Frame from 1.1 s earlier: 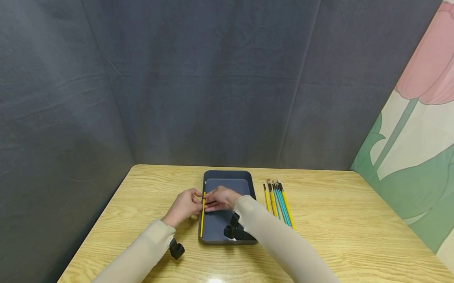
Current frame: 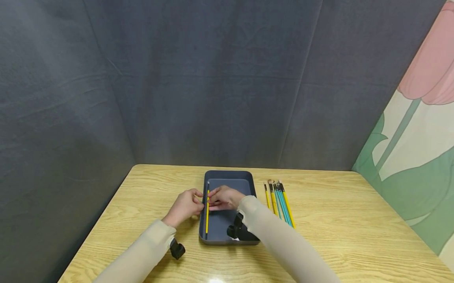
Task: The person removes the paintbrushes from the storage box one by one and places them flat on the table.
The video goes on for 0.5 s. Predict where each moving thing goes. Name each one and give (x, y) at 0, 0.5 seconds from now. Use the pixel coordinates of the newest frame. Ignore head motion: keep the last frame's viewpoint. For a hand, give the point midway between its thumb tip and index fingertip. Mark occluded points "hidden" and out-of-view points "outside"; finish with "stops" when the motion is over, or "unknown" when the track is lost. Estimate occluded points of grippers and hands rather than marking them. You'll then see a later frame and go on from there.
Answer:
thin yellow paintbrush: (208, 208) (216, 202)
right hand: (212, 200) (219, 193)

